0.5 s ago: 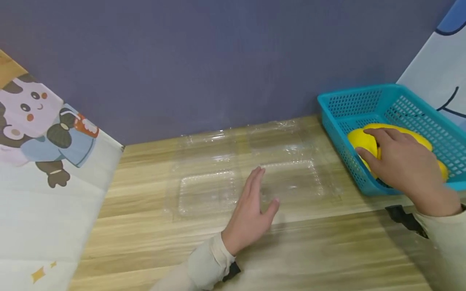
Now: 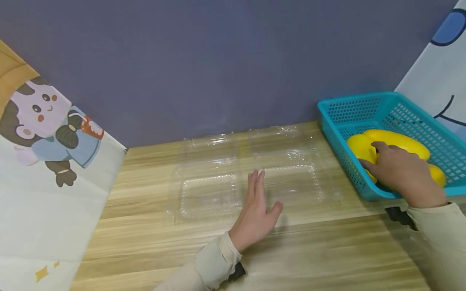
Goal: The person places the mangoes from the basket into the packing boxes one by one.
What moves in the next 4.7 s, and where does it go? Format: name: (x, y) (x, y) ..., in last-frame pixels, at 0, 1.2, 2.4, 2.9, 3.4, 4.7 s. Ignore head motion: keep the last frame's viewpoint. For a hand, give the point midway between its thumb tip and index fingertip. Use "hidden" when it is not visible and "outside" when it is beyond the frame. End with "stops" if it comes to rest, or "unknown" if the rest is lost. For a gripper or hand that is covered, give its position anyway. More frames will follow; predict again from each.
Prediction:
long yellow mango: (361, 150) (361, 150) hidden hidden hidden (359, 139)
left hand: (275, 186) (262, 181) (261, 177) (263, 180) stops
right hand: (372, 154) (406, 143) unknown

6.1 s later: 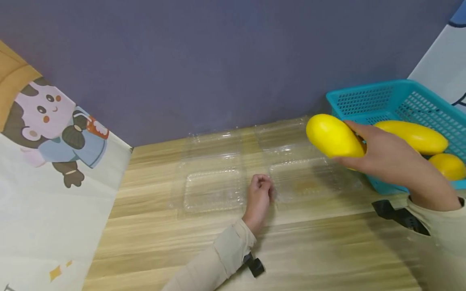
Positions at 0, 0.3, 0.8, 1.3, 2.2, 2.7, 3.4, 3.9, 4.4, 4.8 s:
long yellow mango: (336, 139) (326, 146) (317, 158) (312, 164) (307, 170) (306, 170) (309, 172) (307, 172) (304, 172) (301, 172)
right hand: (344, 139) (331, 146) (320, 157) (315, 163) (311, 169) (310, 171) (319, 173) (316, 173) (311, 173) (308, 174)

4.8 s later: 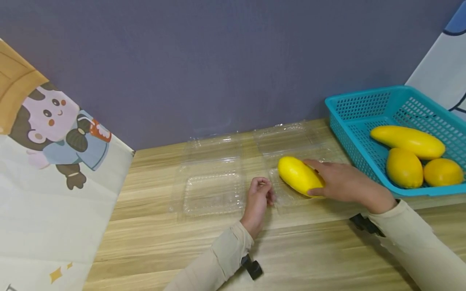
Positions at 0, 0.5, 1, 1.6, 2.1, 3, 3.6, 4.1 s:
long yellow mango: (301, 175) (298, 176) (294, 177) (292, 177) (291, 177) (293, 178) stops
right hand: (308, 177) (306, 178) (302, 179) (303, 181) (302, 181) (308, 171) (332, 159) (349, 148)

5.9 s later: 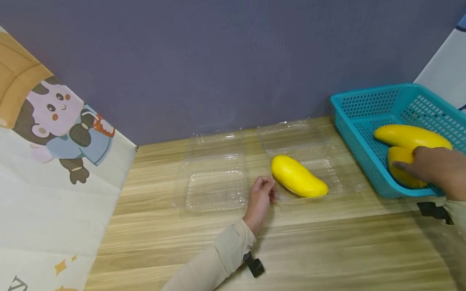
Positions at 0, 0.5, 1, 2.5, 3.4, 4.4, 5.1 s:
small orange-yellow mango: hidden (396, 163) (391, 162) hidden (388, 156) (386, 142) (380, 141)

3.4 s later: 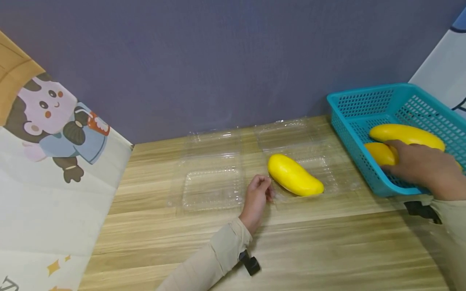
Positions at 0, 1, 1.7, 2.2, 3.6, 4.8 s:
small orange-yellow mango: (383, 155) (381, 141) (375, 140) (363, 144) (322, 166) (315, 167)
right hand: (390, 156) (392, 142) (382, 139) (369, 144) (328, 165) (325, 167)

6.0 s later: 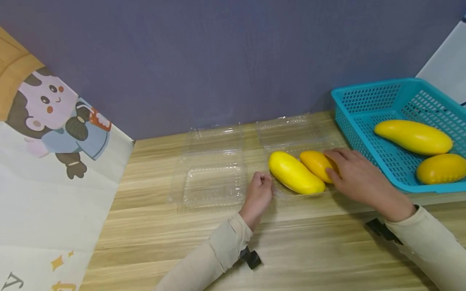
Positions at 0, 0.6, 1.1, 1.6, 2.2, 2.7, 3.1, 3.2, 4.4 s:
left hand: (273, 179) (275, 175) (273, 175) (270, 166) (260, 144) (258, 144) (255, 139) (255, 138) (262, 134)
right hand: (331, 162) (338, 157) (337, 158) (332, 151) (325, 134) (329, 134) (336, 127) (335, 128) (355, 108)

